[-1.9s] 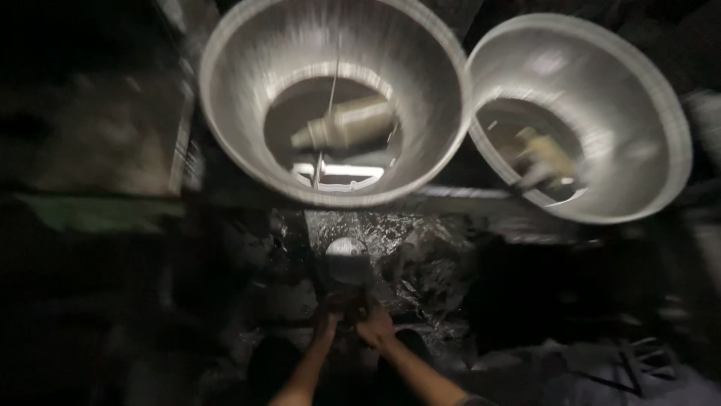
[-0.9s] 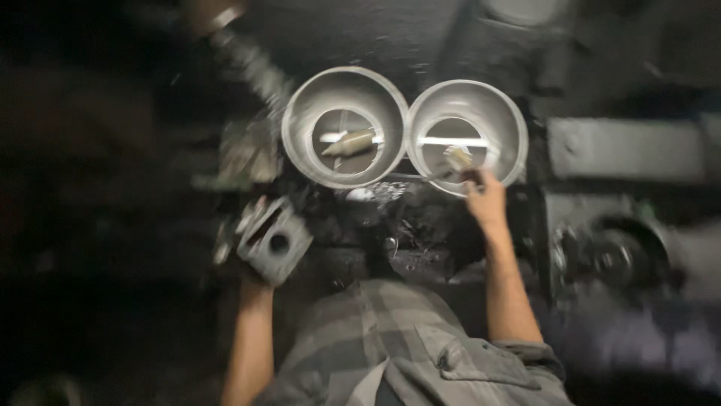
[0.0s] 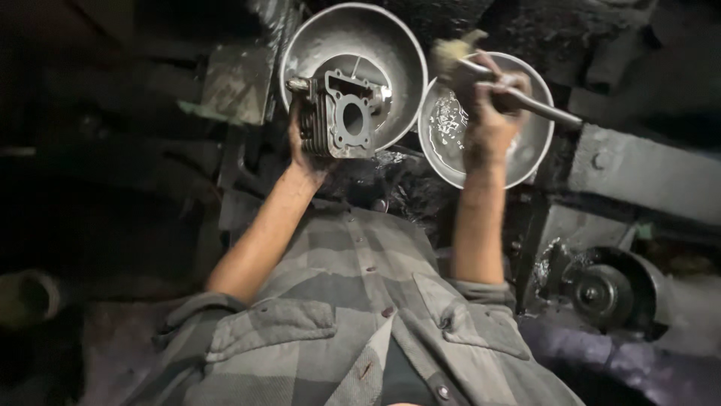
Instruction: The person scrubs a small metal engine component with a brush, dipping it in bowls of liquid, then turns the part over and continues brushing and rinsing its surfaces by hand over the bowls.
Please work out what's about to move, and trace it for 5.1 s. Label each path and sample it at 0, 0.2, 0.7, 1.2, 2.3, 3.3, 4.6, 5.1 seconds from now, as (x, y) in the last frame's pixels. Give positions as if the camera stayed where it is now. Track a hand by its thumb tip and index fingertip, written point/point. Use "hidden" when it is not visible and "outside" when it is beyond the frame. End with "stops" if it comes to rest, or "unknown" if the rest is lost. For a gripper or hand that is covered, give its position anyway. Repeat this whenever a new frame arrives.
finned metal engine cylinder block: (338, 115) (342, 107) (331, 114) (323, 106) (350, 93) (351, 85) (340, 93) (331, 87)
paintbrush with dark handle and pale bristles: (501, 86) (409, 82) (423, 70) (454, 102) (428, 87) (400, 131) (450, 74) (429, 100)
left hand: (297, 93)/(342, 88) (300, 76)/(343, 76) (291, 80)/(327, 78) (278, 77)/(313, 74) (315, 70)/(351, 75) (309, 61)/(346, 63) (299, 60)/(332, 57) (302, 61)/(335, 60)
right hand: (475, 85)/(495, 90) (398, 88)/(418, 84) (401, 72)/(413, 68) (446, 96)/(447, 94) (412, 100)/(417, 94) (404, 129)/(405, 126) (424, 80)/(431, 73) (414, 104)/(410, 98)

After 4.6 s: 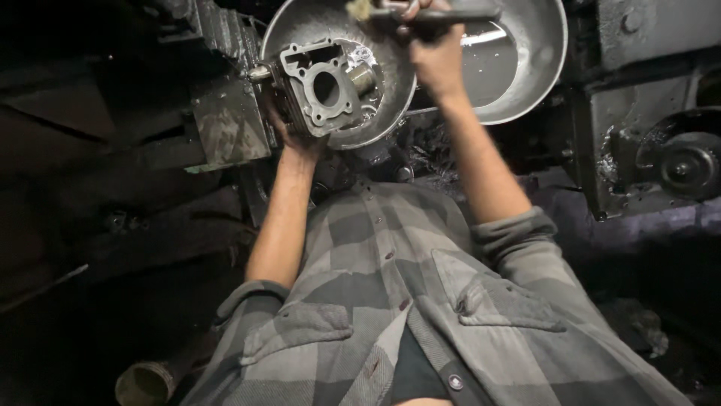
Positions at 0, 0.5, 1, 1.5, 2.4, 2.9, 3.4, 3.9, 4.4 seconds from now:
finned metal engine cylinder block: (317, 88) (306, 86) (303, 99) (304, 96) (310, 95) (318, 97) (301, 90) (342, 105) (342, 103)
paintbrush with dark handle and pale bristles: (419, 15) (409, 53) (407, 73) (418, 48) (398, 123) (418, 68) (371, 70) (493, 81) (475, 101)
left hand: (265, 75)/(294, 56) (267, 75)/(298, 58) (276, 79)/(309, 63) (274, 78)/(306, 63) (271, 84)/(304, 67) (272, 90)/(306, 71) (259, 88)/(295, 71) (357, 122)/(330, 65) (355, 134)/(333, 68)
right hand: (394, 35)/(398, 24) (395, 64)/(388, 60) (389, 82)/(386, 76) (400, 51)/(399, 42) (387, 128)/(383, 117) (399, 87)/(400, 77) (372, 82)/(366, 72) (475, 83)/(486, 76) (460, 103)/(468, 97)

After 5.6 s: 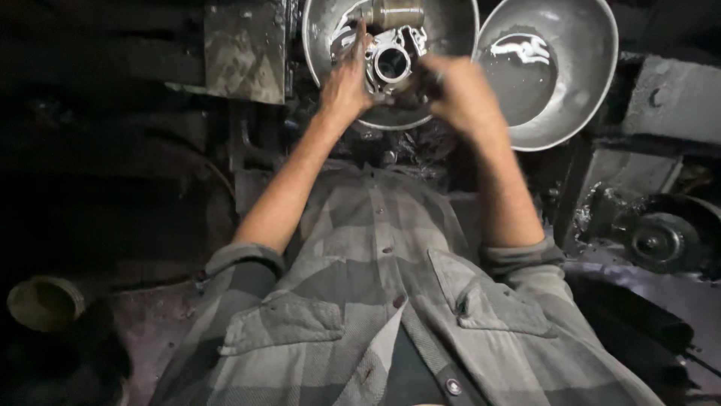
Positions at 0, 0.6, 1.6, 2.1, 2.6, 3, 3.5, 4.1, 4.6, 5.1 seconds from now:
paintbrush with dark handle and pale bristles: (429, 79) (440, 69) (435, 9) (396, 8) (536, 24) (541, 83) (502, 68) (456, 46) (418, 45) (527, 102)
left hand: (392, 96)/(353, 7) (384, 95)/(357, 15) (391, 91)/(357, 5) (392, 97)/(352, 3) (391, 99)/(355, 9) (381, 105)/(359, 25) (381, 104)/(360, 26) (383, 99)/(359, 25) (383, 98)/(364, 25) (381, 103)/(361, 33)
right hand: (432, 102)/(416, 63) (428, 75)/(437, 62) (414, 14)/outside (380, 3)/outside (541, 23)/(555, 18) (509, 77)/(522, 72) (465, 64)/(476, 62) (427, 49)/(438, 42) (410, 45)/(416, 32) (512, 97)/(522, 89)

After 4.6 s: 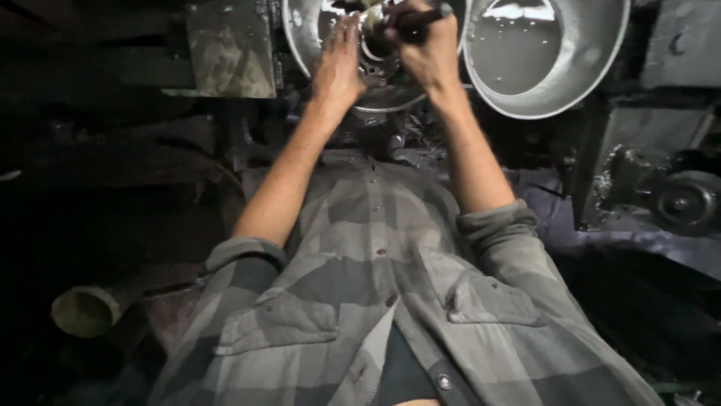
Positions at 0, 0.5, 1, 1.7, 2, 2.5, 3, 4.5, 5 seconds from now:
paintbrush with dark handle and pale bristles: (408, 20) (533, 67) (408, 47) (489, 51) (530, 53) (537, 58) (431, 10) (567, 69) (567, 69)
left hand: (380, 80)/(352, 7) (379, 86)/(351, 15) (374, 84)/(355, 12) (392, 85)/(371, 20) (382, 51)/(363, 38) (353, 56)/(334, 25) (359, 93)/(332, 13) (361, 86)/(364, 50) (376, 74)/(371, 12)
right hand: (401, 22)/(405, 7) (517, 63)/(527, 53) (425, 60)/(414, 24) unknown

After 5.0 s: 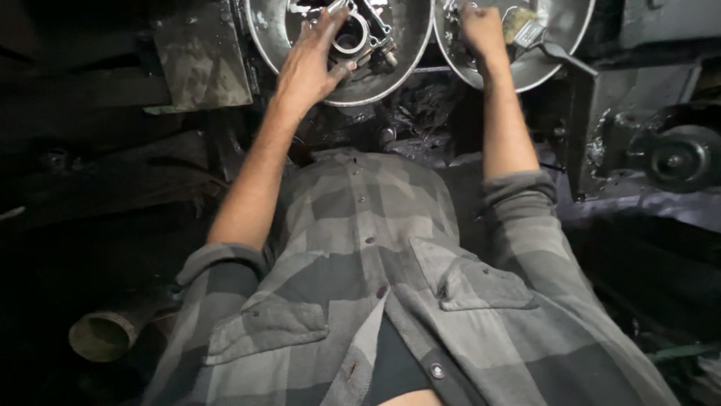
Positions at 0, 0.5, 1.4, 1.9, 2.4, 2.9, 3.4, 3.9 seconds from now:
finned metal engine cylinder block: (355, 33) (355, 33) (349, 38) (348, 38) (342, 35) (343, 36) (341, 38) (360, 26)
left hand: (355, 70)/(341, 9) (358, 61)/outside (335, 53)/outside (335, 48)/(331, 7) (336, 54)/(319, 6) (328, 53)/(318, 9) (334, 54)/outside (349, 62)/outside

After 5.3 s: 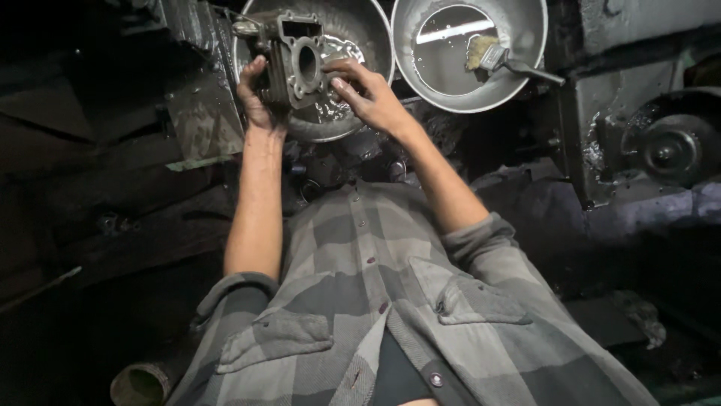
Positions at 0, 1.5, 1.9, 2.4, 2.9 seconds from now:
finned metal engine cylinder block: (290, 61) (305, 64) (257, 6) (263, 45) hidden
left hand: (258, 55)/(269, 53) (261, 65)/(299, 48) (213, 31)/(252, 1) (216, 54)/(258, 19) unknown
right hand: (334, 86)/(327, 67) (342, 43)/(323, 50) (392, 47)/(379, 49) (387, 53)/(374, 57) (392, 51)/(380, 58)

